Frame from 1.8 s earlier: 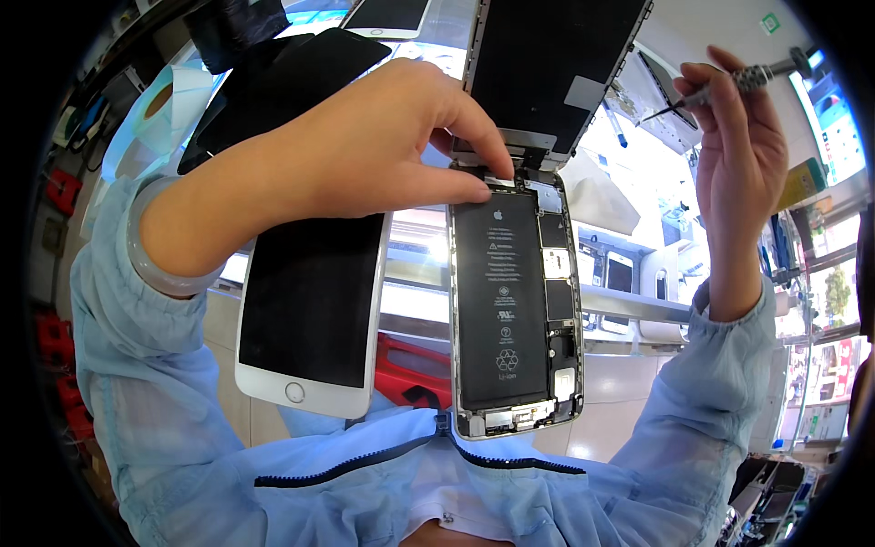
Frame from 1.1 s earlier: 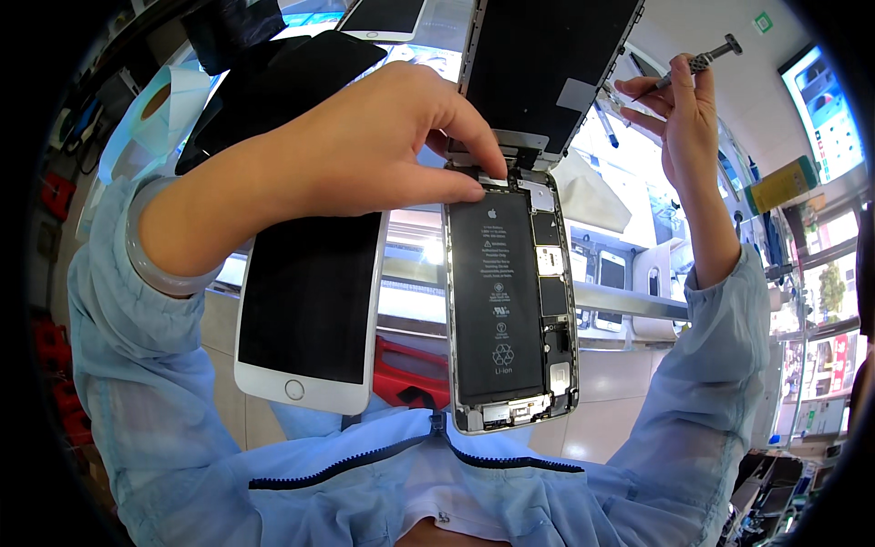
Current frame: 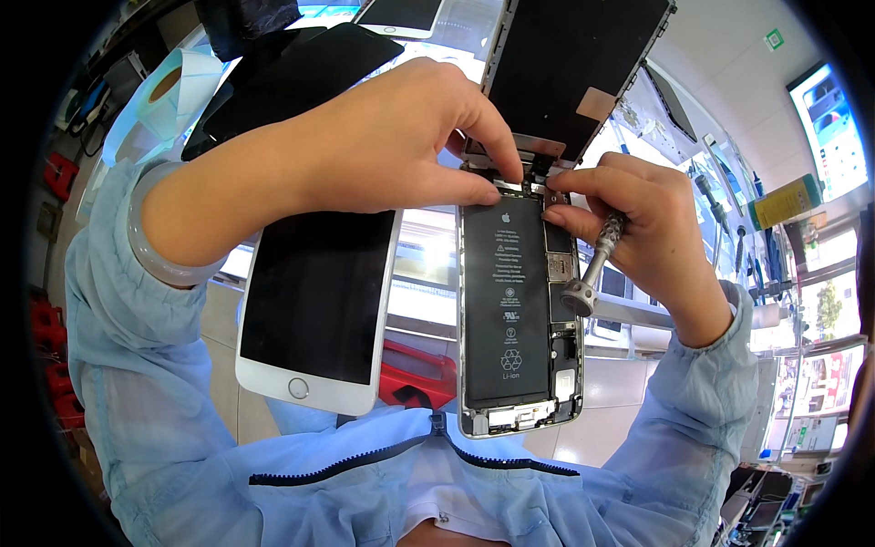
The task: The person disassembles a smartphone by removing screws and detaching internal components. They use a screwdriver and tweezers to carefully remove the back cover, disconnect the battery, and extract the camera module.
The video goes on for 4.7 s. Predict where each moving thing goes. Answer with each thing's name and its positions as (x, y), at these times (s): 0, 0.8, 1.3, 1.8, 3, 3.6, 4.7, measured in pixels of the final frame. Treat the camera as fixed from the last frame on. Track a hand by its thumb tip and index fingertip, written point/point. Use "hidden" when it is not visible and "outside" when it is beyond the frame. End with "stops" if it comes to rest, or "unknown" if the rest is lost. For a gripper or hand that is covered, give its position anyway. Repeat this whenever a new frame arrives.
silver precision screwdriver: (603, 249) (604, 238) (612, 218) (690, 116) (695, 152) (615, 201) (678, 194)
phone display assembly with black back: (569, 77) (566, 77) (565, 75) (562, 75) (568, 80) (562, 80) (547, 90)
small metal cover plate: (556, 200) (552, 200) (553, 198) (633, 115) hidden hidden hidden
right hand: (555, 219)/(564, 187) (559, 209)/(562, 184) (563, 207)/(559, 185) (643, 124)/(641, 114) (654, 157)/(692, 65) (609, 194)/(592, 176) (695, 164)/(637, 171)

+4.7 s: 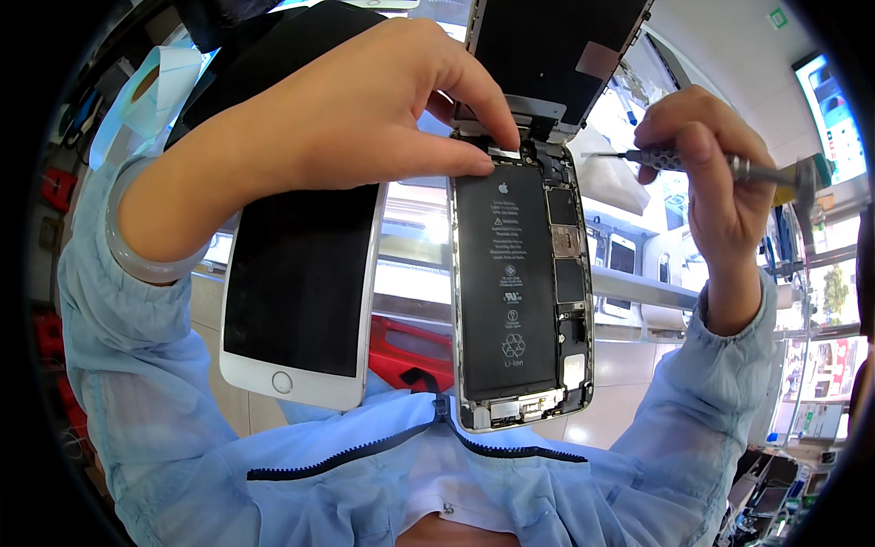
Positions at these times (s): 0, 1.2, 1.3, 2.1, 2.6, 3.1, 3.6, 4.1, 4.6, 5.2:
silver precision screwdriver: (697, 163) (750, 245) (736, 264) (680, 242) (653, 278) (653, 281) (661, 228) (663, 297) (654, 249) (616, 300)
metal tweezers: hidden (721, 246) (721, 238) (664, 240) (661, 264) (662, 267) (672, 242) (672, 280) (667, 257) (633, 277)
phone display assembly with black back: (550, 52) (572, 33) (578, 29) (564, 45) stops
left hand: (477, 166)/(501, 140) (486, 168)/(509, 143) (487, 172)/(508, 145) (482, 174)/(487, 156) (481, 173)/(481, 156) (479, 178)/(484, 160) stops
right hand: (716, 130)/(652, 138) (674, 251)/(706, 204) (650, 243)/(668, 189) (611, 214)/(631, 209) (610, 234)/(611, 208) (608, 244)/(609, 214) (602, 223)/(605, 200) (620, 270)/(614, 218) (603, 231)/(609, 202) (597, 258)/(590, 221)

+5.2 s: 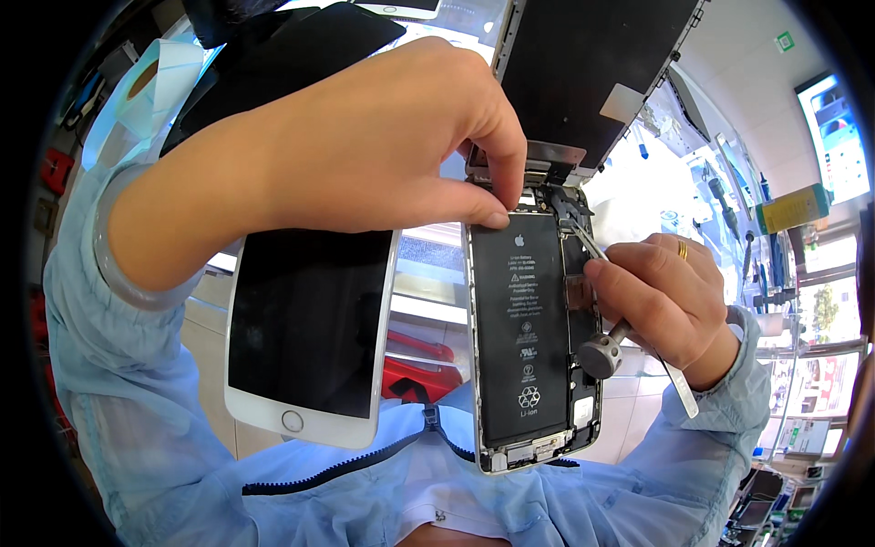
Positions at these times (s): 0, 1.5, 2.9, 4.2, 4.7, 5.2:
silver precision screwdriver: (614, 339) (666, 274) (637, 296) (627, 293) (638, 286) (605, 326)
metal tweezers: (632, 317) (671, 287) (658, 300) (654, 304) (658, 299) (635, 318)
phone display assembly with black back: (587, 82) (579, 80) (573, 80) (578, 79) (582, 78) (609, 81)
left hand: (493, 214)/(498, 197) (491, 188)/(517, 191) (484, 192)/(503, 190) (485, 190)/(512, 188) (487, 190)/(516, 188) (490, 183)/(528, 178)
right hand: (597, 295)/(596, 262) (620, 250)/(642, 244) (605, 277)/(617, 255) (609, 276)/(621, 261) (607, 268)/(627, 246) (585, 307)/(607, 279)

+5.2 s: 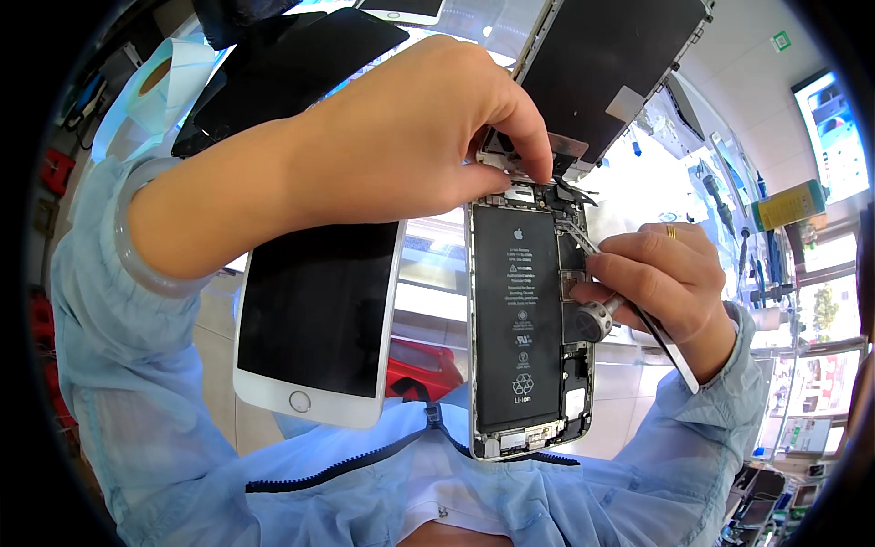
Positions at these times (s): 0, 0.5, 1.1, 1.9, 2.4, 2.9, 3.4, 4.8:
silver precision screwdriver: (602, 312) (601, 314) (601, 315) (698, 223) (759, 161) (715, 79) (541, 36) (652, 249)
metal tweezers: (630, 304) (633, 311) (632, 311) (712, 267) (742, 189) (710, 97) (558, 75) (664, 254)
phone display assembly with black back: (599, 79) (587, 68) (560, 57) (546, 26) outside outside outside (488, 30)
left hand: (488, 177)/(524, 172) (491, 173)/(537, 155) (506, 146)/(539, 126) (488, 90)/(520, 81) outside (453, 8)/outside (429, 3)/outside (469, 243)/(514, 197)
right hand: (582, 294)/(602, 267) (586, 313)/(597, 272) (582, 306)/(596, 273) (661, 237)/(656, 197) (722, 139)/(718, 124) (645, 46)/(670, 14) (558, 38)/(554, 26) (618, 253)/(628, 220)

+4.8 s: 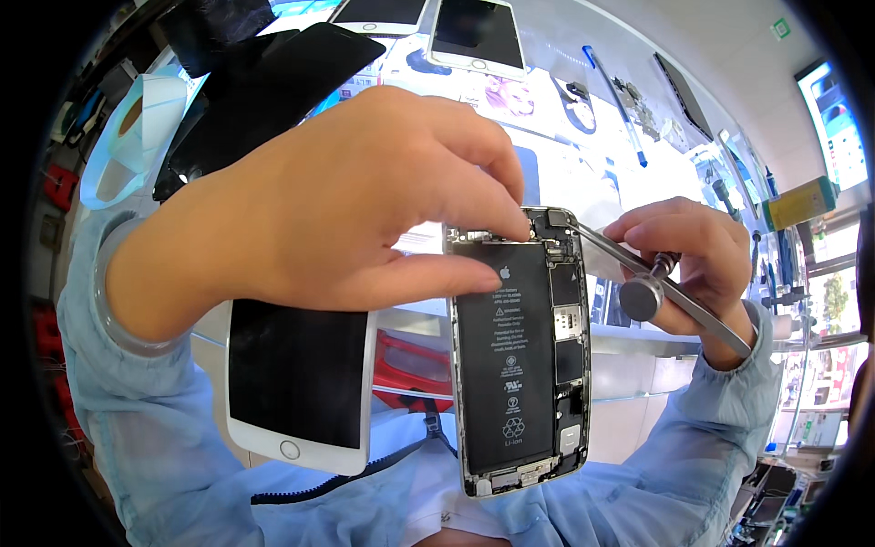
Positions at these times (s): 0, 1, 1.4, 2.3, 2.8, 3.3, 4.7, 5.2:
silver precision screwdriver: (654, 280) (681, 302) (643, 305) (605, 302) (602, 334) (625, 354) (669, 306) (655, 313)
metal tweezers: (666, 286) (655, 276) (642, 296) (632, 316) (619, 323) (630, 327) (652, 303) (639, 298)
opened phone body with battery: (520, 349) (524, 350) (533, 355) (535, 357) (533, 357) hidden (535, 358) (534, 358)
left hand: (455, 282)/(500, 233) (468, 292)/(505, 248) (454, 296)/(487, 254) stops
right hand: (617, 284)/(628, 248) (624, 265)/(638, 251) (591, 295)/(614, 260) (578, 302)/(597, 260) (595, 312)/(591, 271) (600, 312)/(590, 280) (605, 293)/(627, 263) (601, 289)/(611, 270)

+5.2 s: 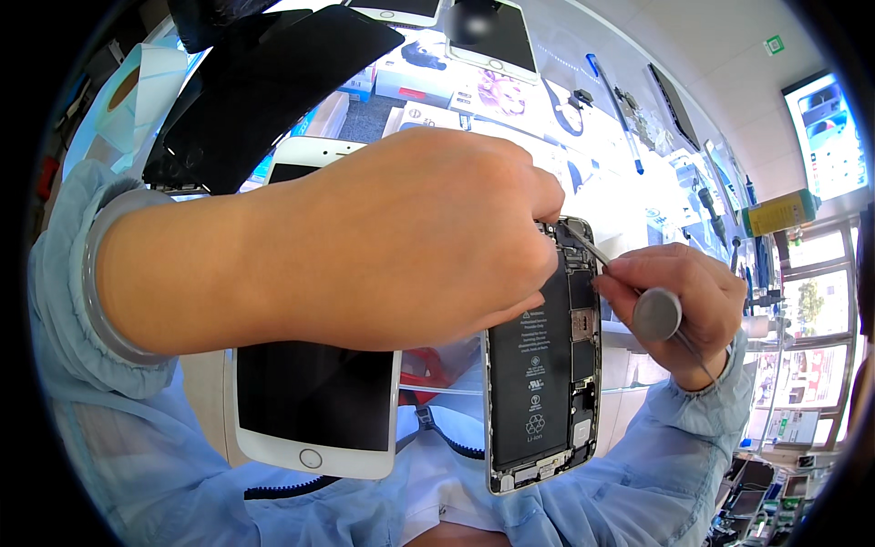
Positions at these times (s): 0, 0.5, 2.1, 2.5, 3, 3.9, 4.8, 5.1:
silver precision screwdriver: (658, 312) (641, 346) (708, 165) (705, 166) (686, 160) (698, 188) (748, 193) (674, 151)
metal tweezers: (643, 298) (634, 313) (735, 174) (737, 180) (724, 175) (719, 225) (674, 256) (674, 256)
opened phone body with battery: (542, 354) (541, 354) (538, 351) (538, 351) (536, 350) (543, 320) (563, 324) (561, 344)
right hand: (606, 289)/(619, 272) (610, 307)/(606, 282) (716, 150)/(696, 144) (717, 154)/(686, 150) (711, 146)/(664, 145) (666, 216)/(676, 200) (764, 174)/(727, 143) (692, 133)/(696, 62)

